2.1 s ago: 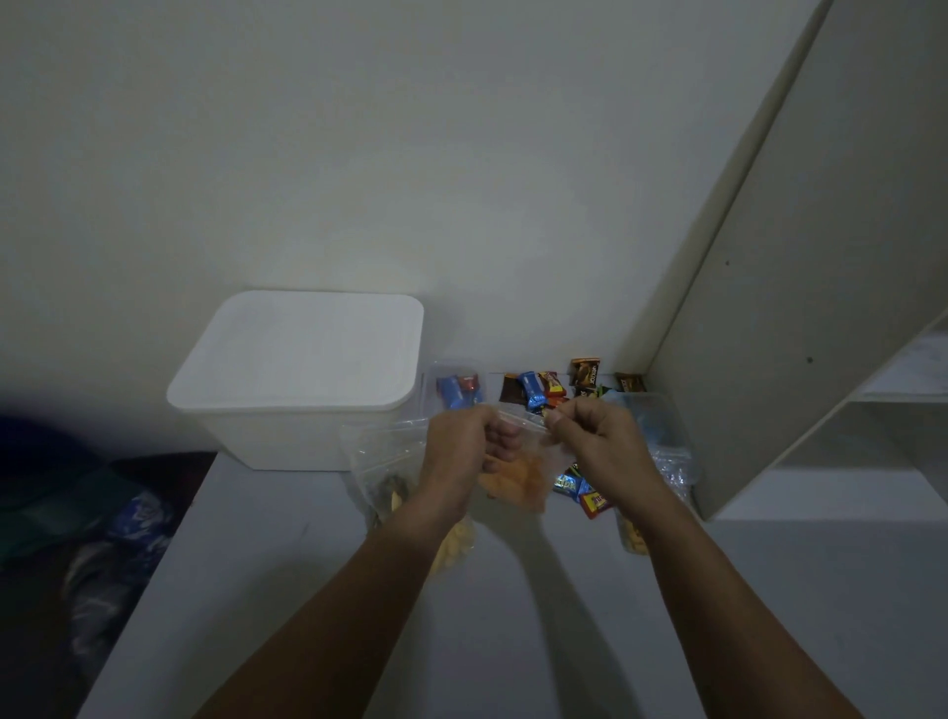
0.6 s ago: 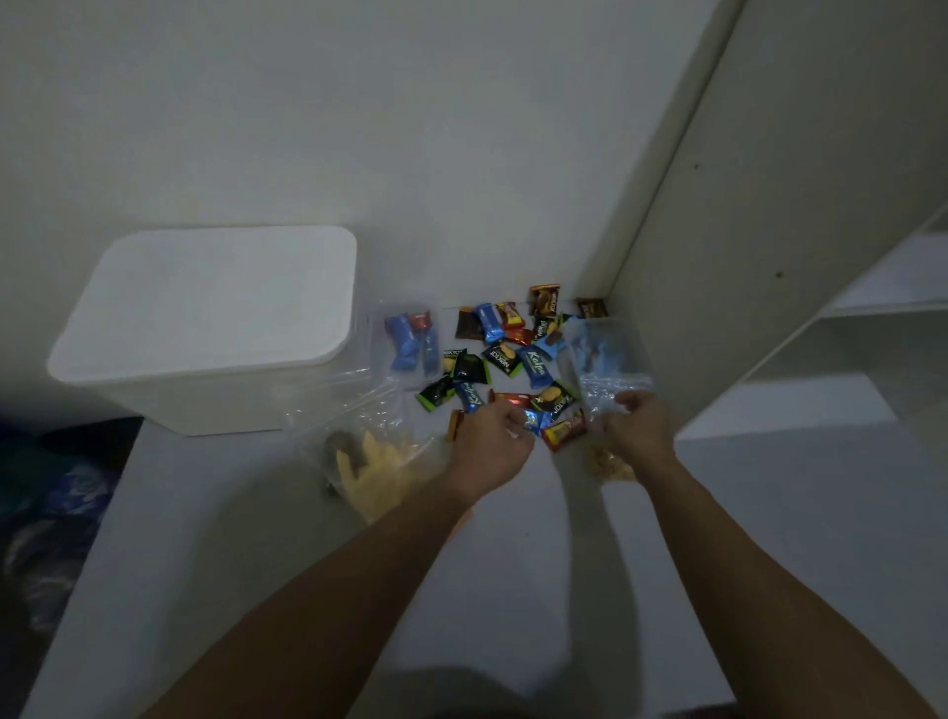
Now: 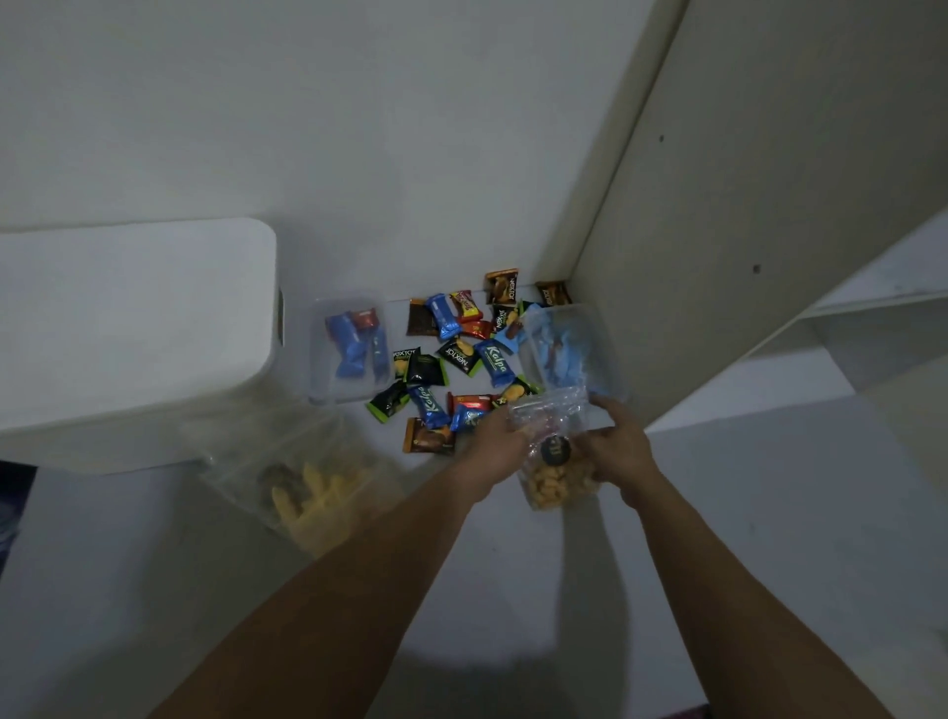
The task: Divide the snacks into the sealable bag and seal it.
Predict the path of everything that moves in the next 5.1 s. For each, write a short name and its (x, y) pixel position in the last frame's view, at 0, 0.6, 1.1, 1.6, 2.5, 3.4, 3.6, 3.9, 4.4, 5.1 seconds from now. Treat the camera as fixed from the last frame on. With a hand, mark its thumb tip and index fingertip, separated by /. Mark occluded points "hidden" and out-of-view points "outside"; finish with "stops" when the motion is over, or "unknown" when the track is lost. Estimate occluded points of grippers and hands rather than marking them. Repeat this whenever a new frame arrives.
zip bag of golden-brown snacks: (554, 452) (492, 396) (466, 415) (451, 407) (450, 423) (447, 421) (445, 412) (450, 419) (455, 428) (464, 477)
left hand: (541, 425)/(543, 412) (450, 382)/(460, 362) (418, 361)/(425, 349) (409, 340)/(417, 348) (447, 352)/(441, 352) (421, 351)/(419, 356) (395, 340)/(406, 343) (387, 339)/(378, 327) (424, 365)/(443, 382) (408, 474)/(421, 466)
right hand: (568, 427)/(581, 398) (538, 374)/(531, 356) (518, 358)/(514, 348) (509, 346)/(508, 349) (481, 345)/(480, 358) (484, 360)/(495, 349) (511, 355)/(507, 310) (506, 358)/(512, 341) (489, 382)/(489, 355) (500, 415)/(489, 436)

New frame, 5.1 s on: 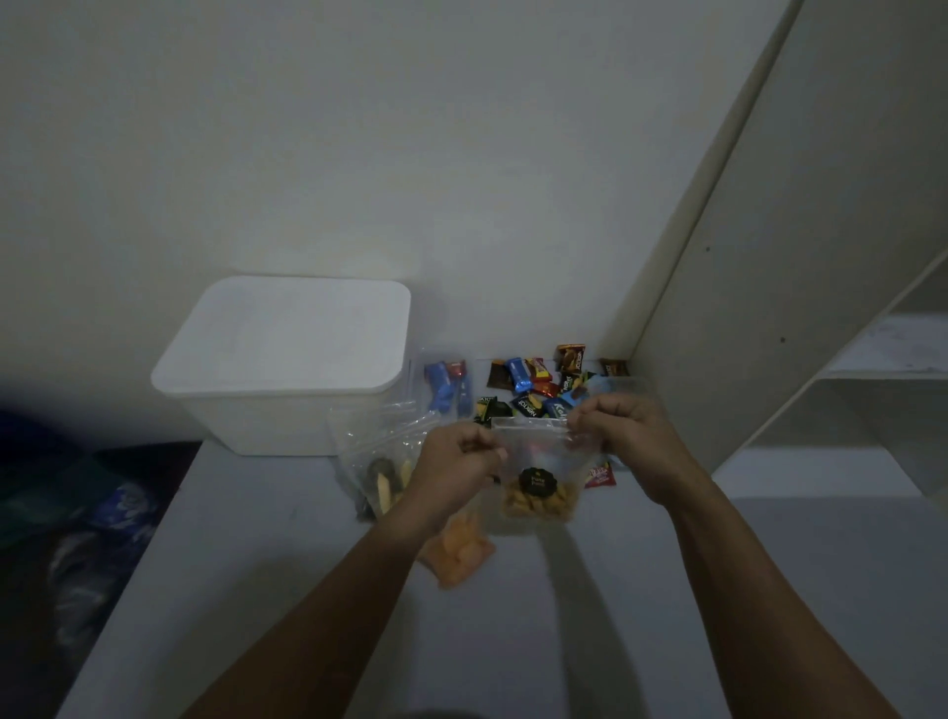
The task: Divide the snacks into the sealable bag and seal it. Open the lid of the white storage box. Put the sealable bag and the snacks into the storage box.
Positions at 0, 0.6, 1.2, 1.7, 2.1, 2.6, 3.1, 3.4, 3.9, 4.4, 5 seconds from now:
zip bag of golden-brown snacks: (538, 474) (485, 555) (486, 566) stops
white storage box lid: (289, 335) (289, 335) (289, 335) (271, 331) (240, 327) (192, 321) (97, 488) (52, 653) (93, 711) (82, 706) (205, 548)
left hand: (500, 455)/(510, 449) (446, 556)/(452, 556) (261, 386)/(266, 381) (163, 349)/(166, 354) unknown
right hand: (574, 416)/(565, 427) (505, 513)/(499, 510) (415, 372)/(416, 360) (390, 344)/(399, 349) unknown

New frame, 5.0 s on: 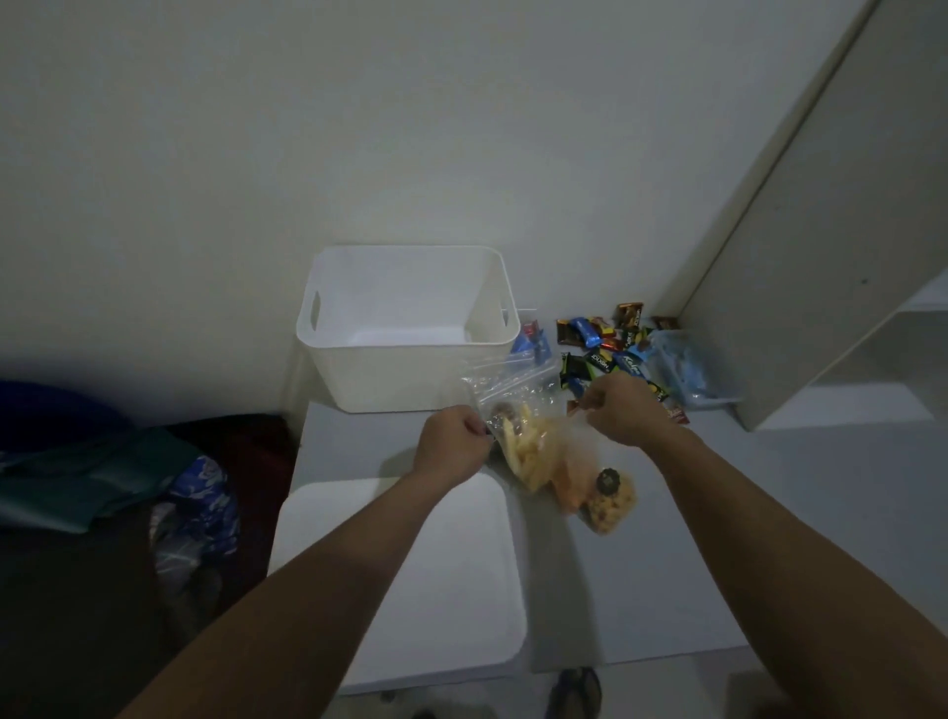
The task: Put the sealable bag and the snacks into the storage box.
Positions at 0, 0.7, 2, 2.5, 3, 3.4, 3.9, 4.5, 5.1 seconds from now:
zip bag of orange chips: (573, 474) (566, 433) (462, 324) stops
zip bag of golden-brown snacks: (607, 486) (623, 412) (477, 322) stops
zip bag of yellow snack sticks: (527, 434) (527, 434) (527, 434) (527, 434) (553, 429) (581, 290) (464, 271) (484, 333) (488, 339)
zip bag of dark snacks: (499, 420) (499, 420) (499, 420) (499, 420) (501, 432) (497, 319) (418, 291) (453, 347) (460, 360)
left hand: (483, 439)/(487, 436) (578, 396)/(572, 402) (468, 294)/(469, 306) (469, 323)/(462, 343) (500, 390)/(490, 387) (478, 241)/(480, 252) (411, 255)/(411, 255) (445, 321)/(452, 321) (486, 323)/(481, 336)
right hand: (595, 413)/(582, 403) (665, 380)/(664, 378) (492, 266)/(490, 268) (550, 347)/(548, 338) (582, 389)/(572, 387) (611, 221)/(609, 226) (498, 244)/(498, 245) (483, 300)/(495, 309) (501, 299)/(504, 287)

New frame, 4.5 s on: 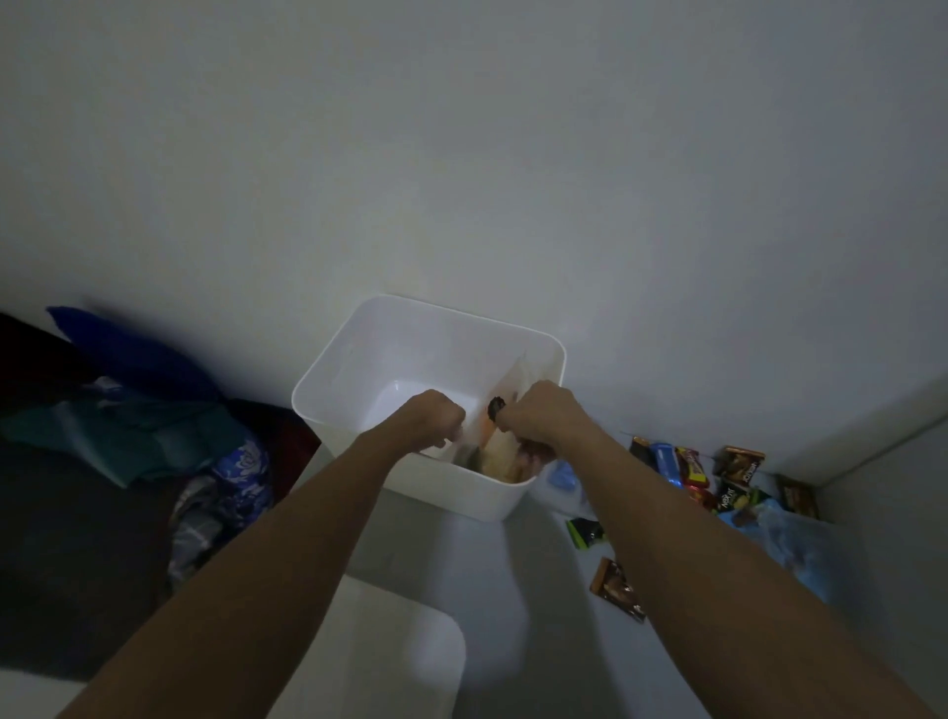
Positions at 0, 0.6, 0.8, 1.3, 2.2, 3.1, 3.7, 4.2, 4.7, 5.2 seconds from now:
clear tub of light blue packets: (807, 556) (807, 556) (807, 556) (807, 556) (807, 556) (807, 556) (802, 581) (737, 515) (592, 437) (609, 459)
clear tub of blue and red packets: (560, 482) (560, 482) (560, 482) (560, 482) (560, 482) (560, 482) (560, 482) (560, 482) (577, 488) (595, 495)
left hand: (455, 424)/(459, 430) (511, 437)/(503, 449) (515, 443)/(506, 455) (499, 420)/(463, 427) (506, 532)/(488, 542) (624, 583)/(610, 575) (779, 615)/(775, 610) (707, 537)/(708, 524) (612, 483)/(566, 449) (597, 478)/(567, 461)
right hand: (503, 417)/(515, 434) (535, 417)/(546, 401) (526, 426)/(545, 406) (528, 422)/(554, 409) (571, 577)/(583, 580) (734, 604)/(754, 626) (814, 651)/(816, 620) (792, 567)/(779, 549) (640, 496)/(640, 494) (640, 499)/(639, 485)

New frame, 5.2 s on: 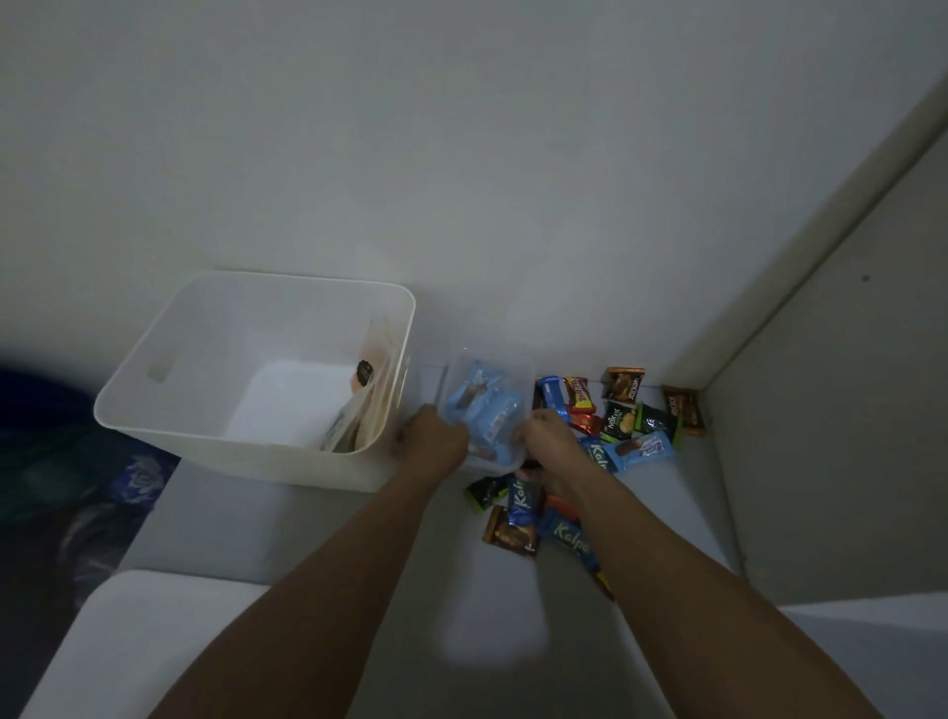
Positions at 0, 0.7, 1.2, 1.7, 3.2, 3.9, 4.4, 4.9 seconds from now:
clear tub of light blue packets: (486, 403) (503, 330) (247, 305) (255, 378) (237, 382) stops
clear tub of blue and red packets: (480, 442) (500, 396) (263, 366) (259, 420) (283, 398) stops
handful of brown and blue snack packets: (515, 520) (515, 520) (515, 520) hidden (516, 522) (509, 521) (508, 460) (329, 331)
handful of blue, red and green snack packets: (572, 534) (572, 534) (572, 534) (572, 534) (572, 534) (580, 533) (581, 449) (398, 269)
left hand: (464, 426)/(439, 414) (460, 330)/(459, 347) (175, 314)/(189, 317) (198, 377)/(195, 386) (509, 498)/(502, 449) (530, 543)/(518, 511) (520, 473)/(518, 451) (330, 337)/(308, 322)
right hand: (510, 439)/(510, 425) (538, 361)/(535, 342) (260, 331)/(267, 313) (259, 408)/(265, 401) (577, 494)/(593, 462) (574, 555)/(585, 529) (570, 464)/(581, 447) (345, 287)/(366, 300)

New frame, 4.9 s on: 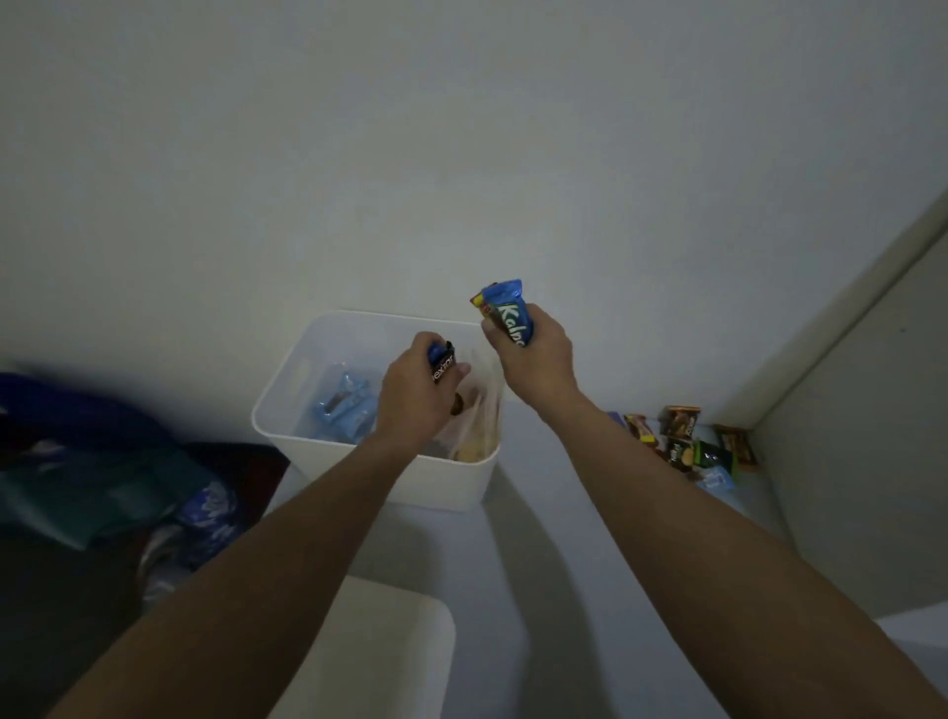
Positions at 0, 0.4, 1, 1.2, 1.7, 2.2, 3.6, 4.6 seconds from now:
handful of brown and blue snack packets: (443, 360) (374, 370) hidden hidden hidden hidden hidden hidden
handful of blue, red and green snack packets: (505, 311) (458, 347) (402, 422) stops
handful of blue and dark snack packets: (605, 430) (605, 430) (605, 430) (605, 430) (605, 430) (601, 436) (572, 480) (567, 474)
handful of blue and black-green snack packets: (708, 467) (708, 467) (708, 467) (708, 467) (684, 466) (672, 477) (676, 495) (653, 493)
black and green Nextar packet: hidden hidden hidden hidden (629, 469) (623, 473) (562, 544) (562, 544)
left hand: (466, 362)/(446, 350) (398, 365)/(390, 375) (471, 342)/(466, 352) (572, 386)/(561, 380) (641, 504)/(616, 437) (640, 495)/(622, 454) (567, 497)/(575, 489) (566, 485)/(571, 474)
right hand: (488, 322)/(499, 333) (425, 345)/(431, 364) (552, 336)/(554, 354) (627, 386)/(627, 411) (671, 483)/(697, 465) (656, 483)/(671, 454) (688, 500)/(683, 476) (637, 493)/(642, 476)

